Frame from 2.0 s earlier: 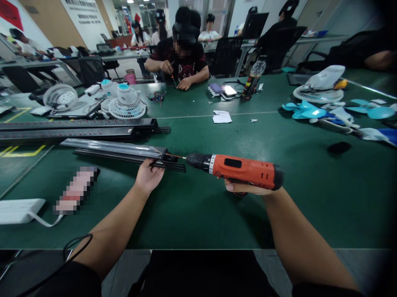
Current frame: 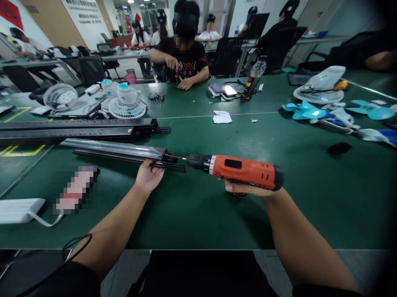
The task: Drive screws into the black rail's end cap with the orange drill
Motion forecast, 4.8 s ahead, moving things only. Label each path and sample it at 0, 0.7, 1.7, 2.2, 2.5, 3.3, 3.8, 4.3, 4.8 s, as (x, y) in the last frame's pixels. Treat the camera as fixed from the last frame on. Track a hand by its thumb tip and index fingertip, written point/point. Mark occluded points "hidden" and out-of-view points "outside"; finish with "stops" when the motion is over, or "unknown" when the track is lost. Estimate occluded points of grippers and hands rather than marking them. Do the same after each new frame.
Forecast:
right hand: (225, 187)/(221, 183) (225, 187)/(222, 183) (231, 190)/(220, 178) (226, 186)/(221, 176) (226, 184)/(221, 174) (226, 185)/(221, 175) (225, 184)/(226, 184) (227, 187)/(222, 182) (226, 188)/(218, 180)

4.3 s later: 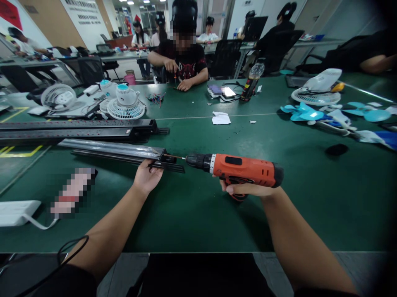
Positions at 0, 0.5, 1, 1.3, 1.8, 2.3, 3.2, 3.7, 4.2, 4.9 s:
right hand: (225, 189)/(220, 184) (225, 190)/(217, 182) (225, 190)/(230, 189) (225, 190)/(231, 189) (226, 191)/(224, 187) (226, 191)/(220, 183) (225, 191)/(219, 183) (225, 191)/(221, 184) (226, 192)/(231, 190) (226, 192)/(219, 183)

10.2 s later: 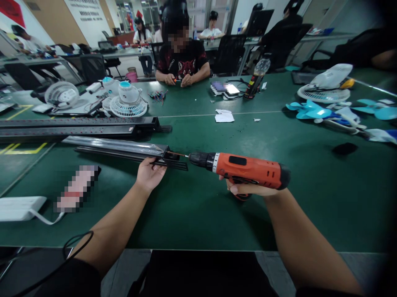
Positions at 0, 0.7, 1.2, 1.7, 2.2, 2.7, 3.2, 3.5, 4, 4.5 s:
orange cordless drill: (245, 170) (245, 170) (245, 170) (245, 170) (245, 170) (246, 171) (247, 171) (247, 170) (248, 170) (255, 169)

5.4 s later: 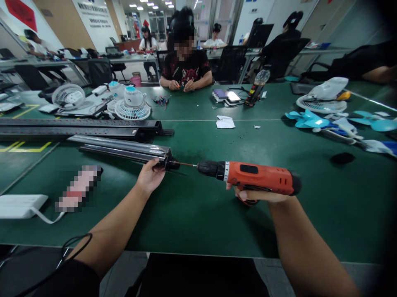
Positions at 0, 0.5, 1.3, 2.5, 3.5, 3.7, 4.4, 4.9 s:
left hand: (160, 158)/(153, 160) (161, 158)/(153, 161) (162, 159)/(154, 159) (164, 157)/(157, 151) (163, 163)/(161, 161) (163, 164)/(162, 162) (172, 174)/(168, 168) (175, 174)/(182, 158)

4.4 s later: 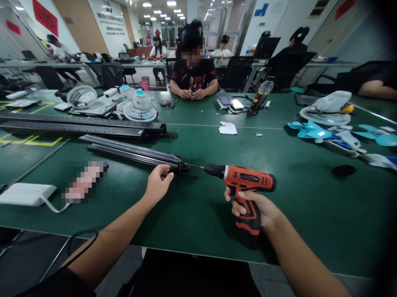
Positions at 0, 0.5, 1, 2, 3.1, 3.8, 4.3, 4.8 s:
orange cordless drill: (247, 185) (251, 184) (252, 184) (252, 184) (261, 186) (271, 187) (279, 189) (279, 189)
left hand: (173, 174)/(170, 168) (176, 174)/(184, 159) (179, 176)/(186, 163) (179, 166)/(183, 163) (180, 166)/(186, 163) (180, 166)/(185, 163) (180, 166)/(184, 157) (175, 166)/(180, 159)
right hand: (237, 194)/(229, 194) (240, 194)/(233, 194) (241, 194)/(233, 194) (242, 193)/(234, 193) (254, 179)/(248, 180) unknown

